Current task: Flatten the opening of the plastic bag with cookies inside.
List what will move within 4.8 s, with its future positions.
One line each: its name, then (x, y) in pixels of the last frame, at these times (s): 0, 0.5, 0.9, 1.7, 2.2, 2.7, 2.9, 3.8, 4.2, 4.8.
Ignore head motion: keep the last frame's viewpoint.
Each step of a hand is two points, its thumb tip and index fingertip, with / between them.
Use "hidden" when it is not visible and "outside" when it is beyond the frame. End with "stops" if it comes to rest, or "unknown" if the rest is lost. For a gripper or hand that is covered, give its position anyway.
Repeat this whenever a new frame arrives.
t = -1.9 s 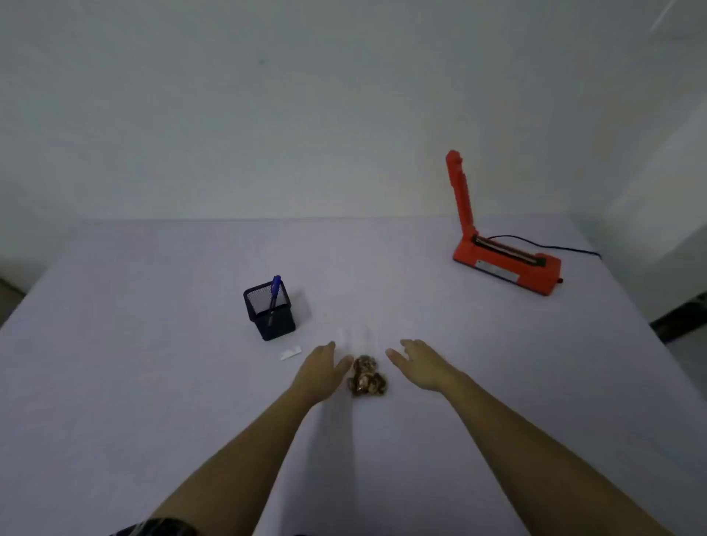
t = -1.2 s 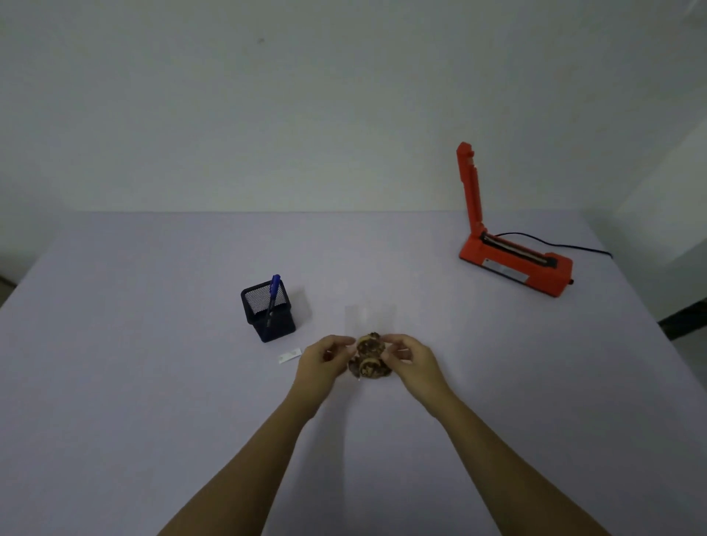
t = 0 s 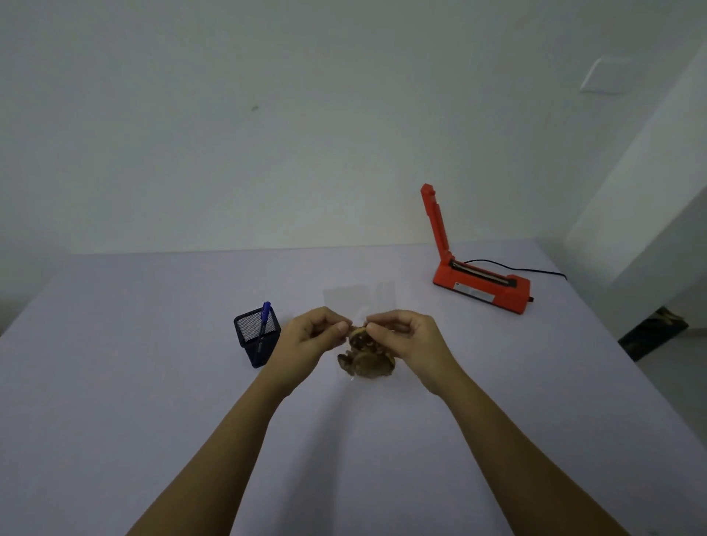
clear plastic bag of cookies: (367, 351) (366, 354) (359, 358) (363, 435) (361, 425) stops
left hand: (343, 327)/(353, 328) (357, 323)/(354, 321) (354, 332)/(356, 327) (354, 406)/(352, 405) (354, 398)/(339, 390) (354, 399)/(354, 401) (351, 399)/(352, 395) (339, 400)/(348, 390) (340, 395)/(350, 384) (341, 396)/(347, 382)
right hand: (369, 326)/(366, 319) (374, 324)/(371, 311) (373, 335)/(367, 325) (368, 407)/(367, 404) (371, 400)/(376, 390) (370, 398)/(361, 394) (374, 397)/(365, 390) (373, 388)/(370, 388) (379, 393)/(367, 390) (378, 391)/(370, 382)

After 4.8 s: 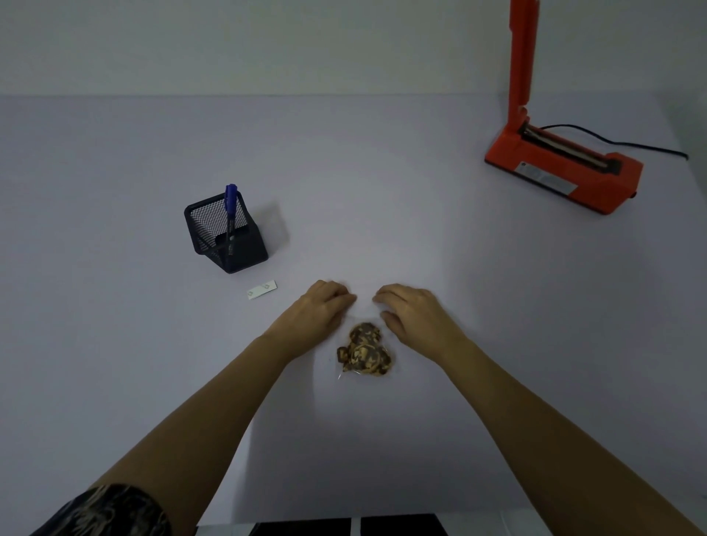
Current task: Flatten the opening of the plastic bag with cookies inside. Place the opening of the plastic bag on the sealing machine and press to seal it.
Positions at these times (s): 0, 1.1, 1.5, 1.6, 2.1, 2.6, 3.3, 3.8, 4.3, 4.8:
red heat sealing machine: (560, 168) (560, 168) (560, 168) (560, 168) (560, 168) (560, 168) (560, 168) (556, 195) (537, 276) (537, 279)
left hand: (338, 316)/(347, 298) (342, 320)/(357, 308) (341, 317)/(351, 305) (343, 311)/(350, 298) (338, 294)/(340, 285) (368, 244)/(371, 237) (493, 182)/(484, 148) (473, 215)/(480, 181) (447, 292)/(459, 251) (358, 286)/(352, 253)
right hand: (386, 313)/(376, 300) (387, 321)/(370, 309) (386, 310)/(377, 301) (386, 310)/(384, 296) (389, 295)/(388, 292) (427, 257)/(424, 249) (587, 220)/(634, 199) (584, 271)/(617, 230) (571, 360)/(607, 313) (488, 345)/(504, 336)

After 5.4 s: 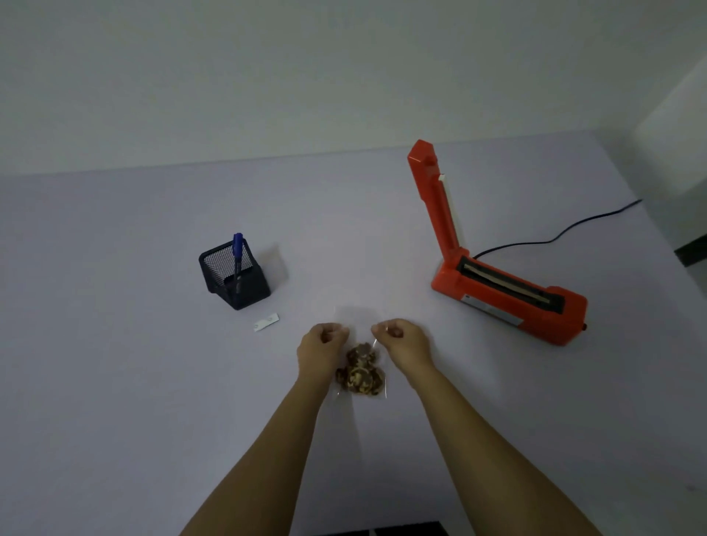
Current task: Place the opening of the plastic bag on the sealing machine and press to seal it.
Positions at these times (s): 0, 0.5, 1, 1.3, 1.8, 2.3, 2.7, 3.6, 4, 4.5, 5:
clear plastic bag of cookies: (361, 366) (422, 365) (467, 373) (477, 369) (483, 353) (490, 348) (496, 352) (482, 347) (472, 342) (479, 345) (498, 331)
left hand: (345, 328)/(342, 329) (422, 335)/(424, 330) (473, 339)/(478, 340) (479, 334)/(485, 353) (482, 320)/(491, 332) (483, 315)/(496, 326) (490, 316)/(501, 328) (474, 314)/(482, 328) (463, 309)/(471, 323) (472, 313)/(479, 327) (492, 302)/(496, 316)
right hand: (374, 327)/(379, 329) (446, 336)/(443, 336) (493, 341)/(490, 338) (503, 340)/(500, 338) (516, 317)/(512, 322) (526, 306)/(520, 310) (518, 313)/(512, 310) (578, 157)/(564, 151) (422, 104)/(412, 74) (431, 156)/(436, 159) (598, 245)/(594, 233)

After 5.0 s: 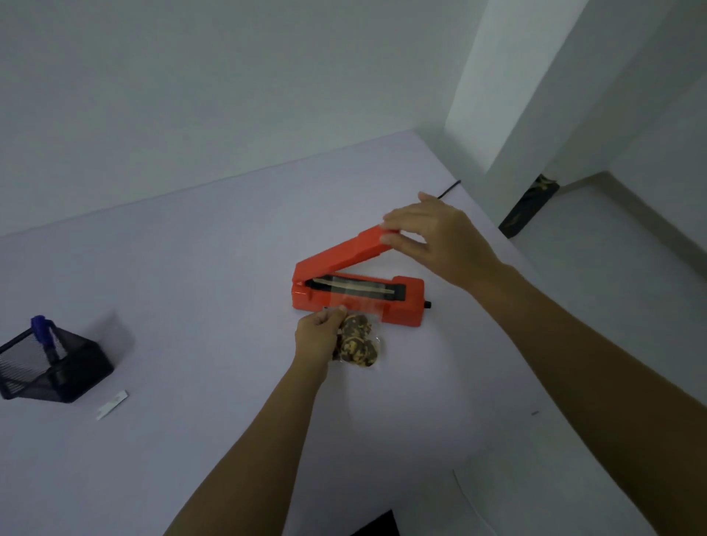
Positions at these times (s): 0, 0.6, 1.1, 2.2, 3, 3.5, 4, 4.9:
clear plastic bag of cookies: (358, 333) (354, 333) (356, 361) (349, 376) (356, 372) (353, 356) (355, 342) (354, 330)
left hand: (343, 308)/(350, 320) (342, 301)/(346, 318) (341, 333)/(351, 346) (346, 348)/(350, 354) (350, 335)/(357, 338) (344, 321)/(349, 330) (344, 312)/(350, 321) (348, 298)/(346, 303)
right hand: (386, 239)/(386, 228) (404, 254)/(400, 241) (418, 271)/(424, 240) (356, 343)/(354, 336) (367, 333)/(365, 328) (370, 320)/(367, 317) (417, 283)/(415, 283) (401, 241)/(405, 214)

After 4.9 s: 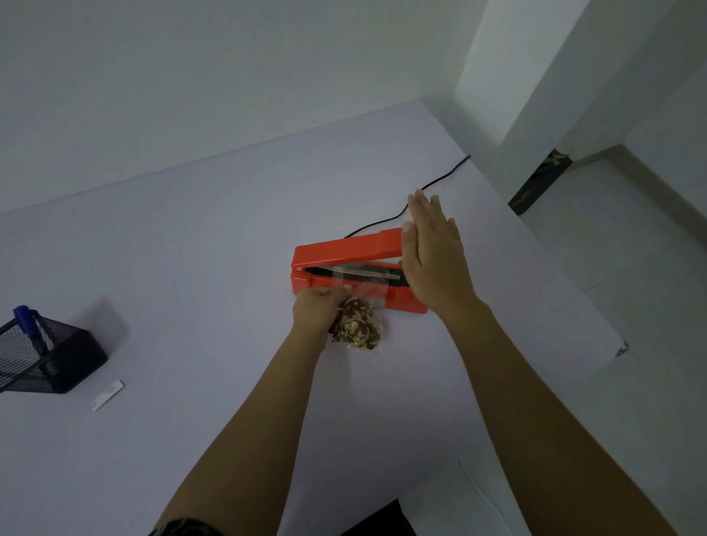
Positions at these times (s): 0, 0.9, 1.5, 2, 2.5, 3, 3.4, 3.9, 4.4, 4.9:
left hand: (350, 285)/(348, 290) (350, 287)/(349, 298) (342, 290)/(344, 303) (336, 299)/(342, 309) (337, 299)/(343, 307) (336, 298)/(343, 303) (337, 296)/(345, 303) (340, 295)/(347, 303) (338, 294)/(345, 303) (336, 283)/(340, 302)
right hand: (408, 224)/(413, 193) (417, 265)/(420, 243) (419, 265)/(422, 243) (420, 265)/(422, 243) (420, 266)/(421, 243) (418, 264)/(419, 243) (405, 247)/(410, 214) (282, 187)/(290, 137) (410, 227)/(411, 206) (416, 276)/(421, 253)

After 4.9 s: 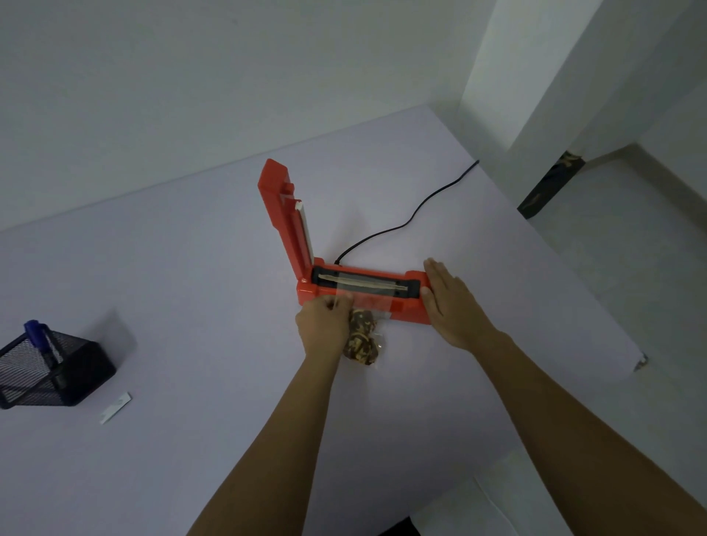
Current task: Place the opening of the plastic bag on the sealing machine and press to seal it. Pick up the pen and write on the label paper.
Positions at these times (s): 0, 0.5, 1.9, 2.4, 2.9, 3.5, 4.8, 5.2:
clear plastic bag of cookies: (362, 330) (369, 328) (336, 357) (241, 432) (231, 422) (227, 426) stops
blue capped pen: (45, 350) (45, 350) (45, 350) (45, 350) (45, 350) (45, 350) (24, 316) (32, 311)
left hand: (343, 295)/(346, 314) (341, 297)/(348, 307) (311, 324)/(321, 328) (212, 411)/(219, 412) (197, 402)/(198, 404) (188, 398)/(181, 395) (18, 372)/outside outside
right hand: (424, 287)/(429, 263) (423, 290)/(431, 261) (396, 313)/(384, 309) (253, 397)/(248, 399) (243, 384)/(246, 383) (246, 369)/(258, 354) (28, 275)/(23, 271) (10, 287)/(9, 324)

